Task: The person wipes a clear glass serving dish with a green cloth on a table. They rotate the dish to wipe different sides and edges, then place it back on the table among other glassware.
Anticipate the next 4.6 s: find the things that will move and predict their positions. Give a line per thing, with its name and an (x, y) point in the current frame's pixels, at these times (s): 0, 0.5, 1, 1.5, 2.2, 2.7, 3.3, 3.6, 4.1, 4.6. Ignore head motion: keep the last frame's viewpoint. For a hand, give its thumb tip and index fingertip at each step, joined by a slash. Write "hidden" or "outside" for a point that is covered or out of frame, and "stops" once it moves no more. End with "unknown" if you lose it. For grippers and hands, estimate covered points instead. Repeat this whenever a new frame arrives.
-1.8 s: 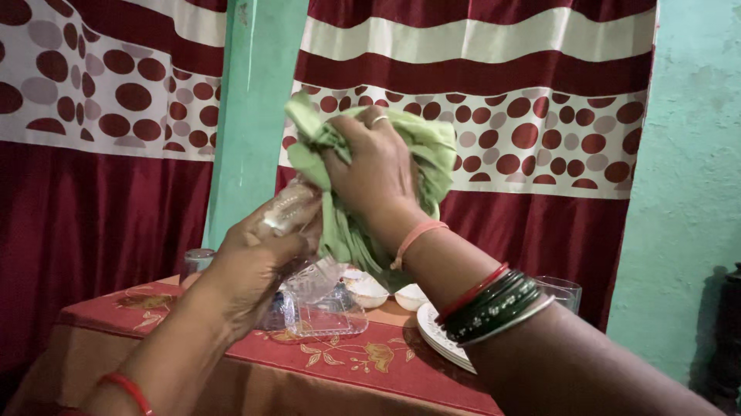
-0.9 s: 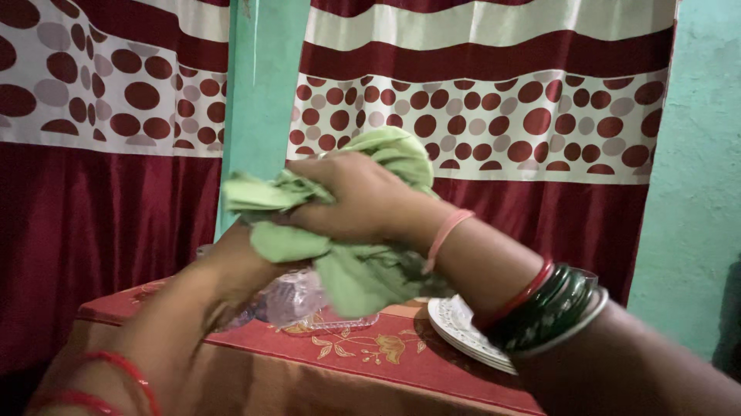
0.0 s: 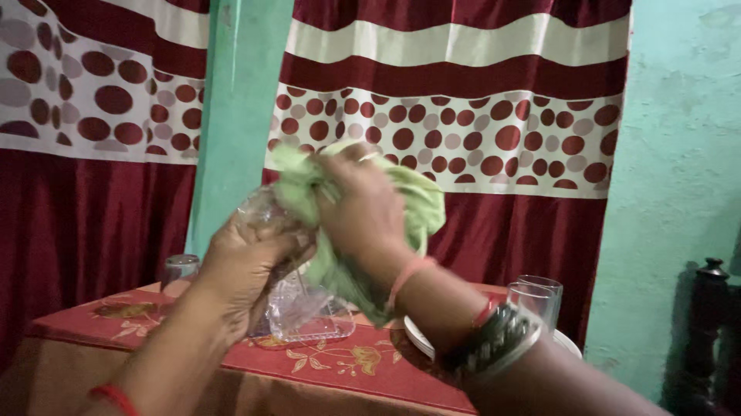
green cloth: (376, 220) (400, 252) (415, 269) (393, 309) (396, 318) (391, 321) (399, 327) (402, 324) (395, 321) (391, 323)
clear rectangular serving dish: (289, 254) (333, 282) (353, 259) (360, 339) (356, 350) (358, 348) stops
left hand: (302, 235)/(294, 192) (347, 261)/(344, 233) (289, 243)/(321, 252) (337, 300)/(340, 289) (318, 302)/(335, 304) (320, 305)/(332, 310) (322, 308)/(330, 320) (315, 301)/(324, 301) (319, 310)/(327, 315) (315, 309)/(324, 308)
right hand: (316, 183)/(307, 155) (357, 244)/(351, 217) (407, 207)/(396, 208) (376, 260)/(381, 246) (343, 305)/(339, 293) (341, 315)/(345, 305) (345, 314)/(351, 306) (345, 324)/(356, 317) (344, 321)/(353, 312) (345, 323)/(338, 308)

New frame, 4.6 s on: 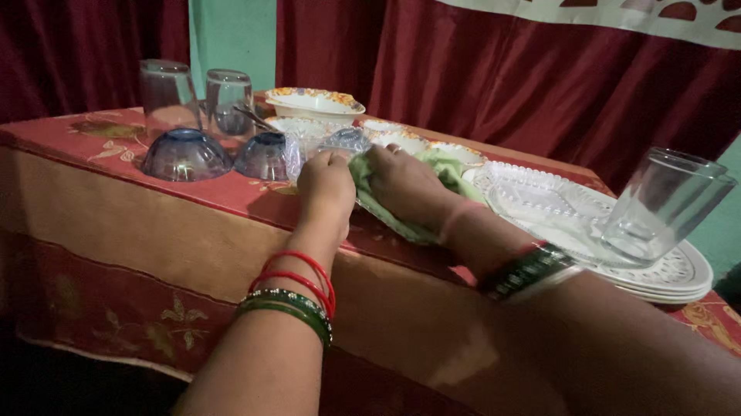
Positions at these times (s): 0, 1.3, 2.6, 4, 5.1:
green cloth: (434, 185) (438, 180) (458, 189) (438, 180) (547, 65)
clear rectangular serving dish: (391, 205) (376, 209) (379, 195) (373, 181) (391, 149)
left hand: (337, 155)/(348, 156) (337, 162)/(349, 164) (337, 163)/(348, 163) (342, 168)/(351, 162) (399, 138)/(390, 138)
right hand: (374, 178)/(367, 158) (361, 197)/(363, 196) (381, 187)/(395, 175) (364, 192)/(382, 178) (457, 9)/outside

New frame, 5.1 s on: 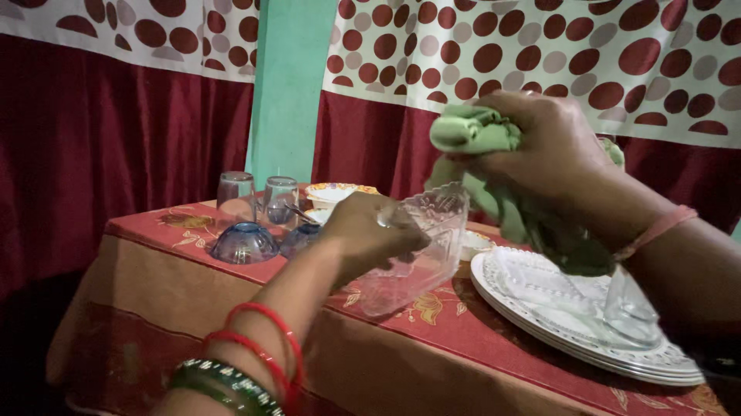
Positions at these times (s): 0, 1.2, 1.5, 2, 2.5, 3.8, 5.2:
green cloth: (521, 196) (429, 292) (434, 277) (407, 292) (463, 268) (422, 181) (537, 293)
clear rectangular serving dish: (415, 248) (388, 267) (393, 247) (403, 240) (398, 239) (380, 218) (376, 218)
left hand: (421, 241)/(414, 240) (417, 241)/(422, 217) (404, 250)/(421, 218) (399, 254)/(401, 236) (393, 258)/(404, 229) (408, 253)/(420, 238) (329, 220)/(354, 178)
right hand: (456, 164)/(465, 122) (413, 201)/(416, 183) (424, 182)/(432, 171) (380, 228)/(385, 206) (441, 180)/(428, 182) (417, 181)/(426, 171) (457, 256)/(436, 229)

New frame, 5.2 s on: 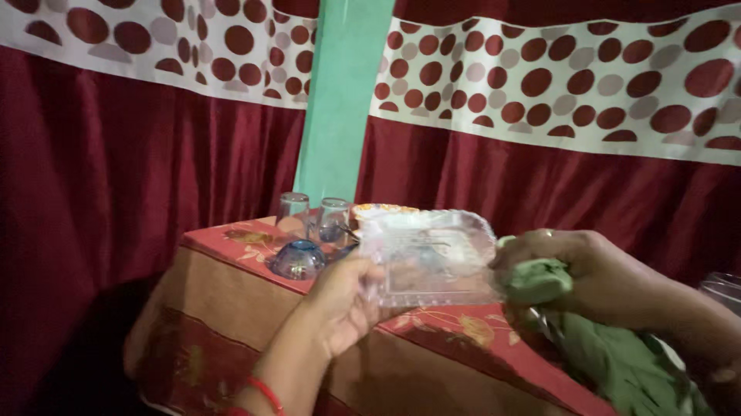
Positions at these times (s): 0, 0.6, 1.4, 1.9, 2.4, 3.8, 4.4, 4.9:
green cloth: (596, 347) (610, 253) (599, 274) (584, 325) (520, 332) (495, 332) (513, 332) (513, 332)
clear rectangular serving dish: (431, 260) (458, 266) (468, 251) (362, 156) (383, 230) (419, 278) (439, 278) (436, 280)
left hand: (387, 262)/(410, 221) (405, 247)/(433, 239) (386, 226)/(403, 234) (284, 148)/(299, 146) (316, 216)/(330, 216) (396, 273)/(374, 265) (448, 303)/(443, 280) (451, 287)/(442, 281)
right hand: (510, 301)/(488, 273) (442, 237)/(473, 188) (454, 292)/(448, 246) (495, 296)/(479, 283) (488, 310)/(480, 286) (436, 318)/(443, 295) (517, 275)/(526, 273) (535, 307)/(541, 295)

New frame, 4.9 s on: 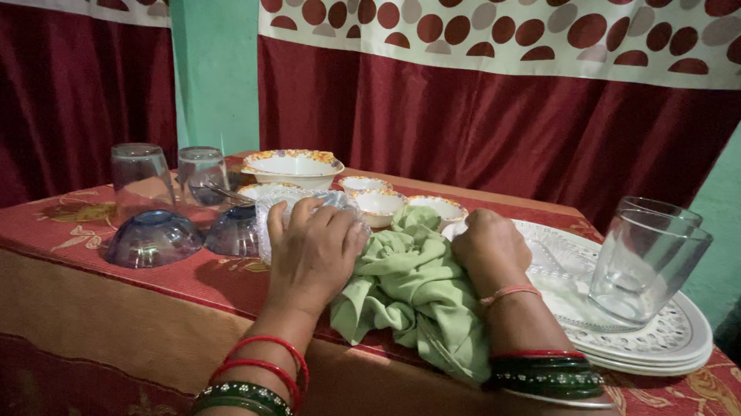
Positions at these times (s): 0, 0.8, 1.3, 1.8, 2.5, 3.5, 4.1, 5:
green cloth: (411, 291) (411, 291) (411, 291) (396, 310) (413, 267) (419, 255) (471, 252) (425, 277)
clear rectangular serving dish: (313, 226) (310, 225) (319, 233) (319, 233) (319, 233) (319, 233) (305, 229) (227, 129)
clear rectangular serving dish: (313, 237) (313, 237) hidden hidden hidden hidden (305, 240) (227, 141)
clear rectangular serving dish: (527, 257) (489, 218) (372, 183) (333, 173) (308, 160) (359, 213) (422, 144) (361, 153)
left hand: (360, 227)/(351, 221) (358, 231)/(345, 213) (333, 215)/(334, 210) (330, 210)/(316, 194) (310, 187)/(304, 166) (342, 220)/(345, 201) (293, 224)/(291, 219) (225, 145)/(221, 177)
right hand: (463, 237)/(471, 222) (480, 212)/(471, 199) (387, 204)/(394, 192) (348, 290)/(378, 235) (428, 195)/(432, 178) (421, 195)/(424, 159) (494, 170)/(486, 172) (449, 182)/(412, 177)

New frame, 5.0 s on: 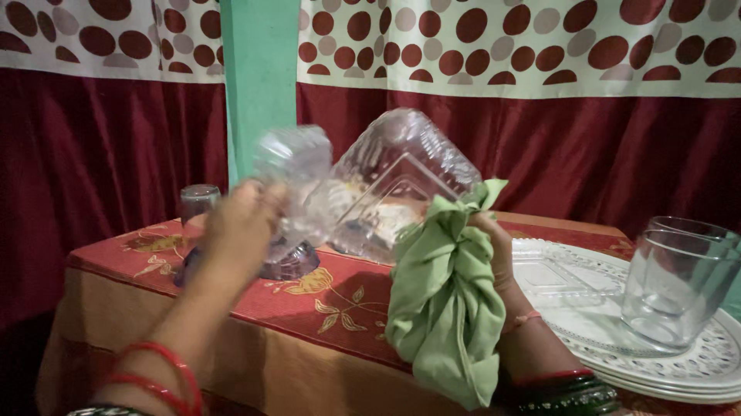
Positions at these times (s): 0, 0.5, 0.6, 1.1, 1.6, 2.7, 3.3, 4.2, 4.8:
green cloth: (449, 295) (386, 303) (365, 301) (360, 295) (368, 289) (387, 269) (388, 276) (397, 283) (393, 277)
clear rectangular serving dish: (287, 179) (120, 223) (119, 229) (109, 257) stops
clear rectangular serving dish: (287, 188) (119, 228) (118, 234) (109, 263) stops
clear rectangular serving dish: (391, 191) (321, 219) (296, 217) (294, 221) (305, 209) (334, 236) (340, 242) (345, 248) (340, 253)
left hand: (279, 187)/(274, 213) (145, 227)/(153, 213) (141, 233)/(156, 223) (159, 269)/(169, 260) (208, 205)/(211, 195) (342, 235)/(359, 226) (351, 248)/(355, 236) (349, 248)/(352, 234) (343, 249)/(351, 241)
right hand: (470, 210)/(437, 207) (390, 236)/(362, 233) (371, 229)/(349, 229) (358, 229)/(329, 237) (372, 220)/(352, 227) (348, 229)/(346, 213) (364, 215)/(359, 200) (376, 227)/(369, 216) (356, 224)/(354, 216)

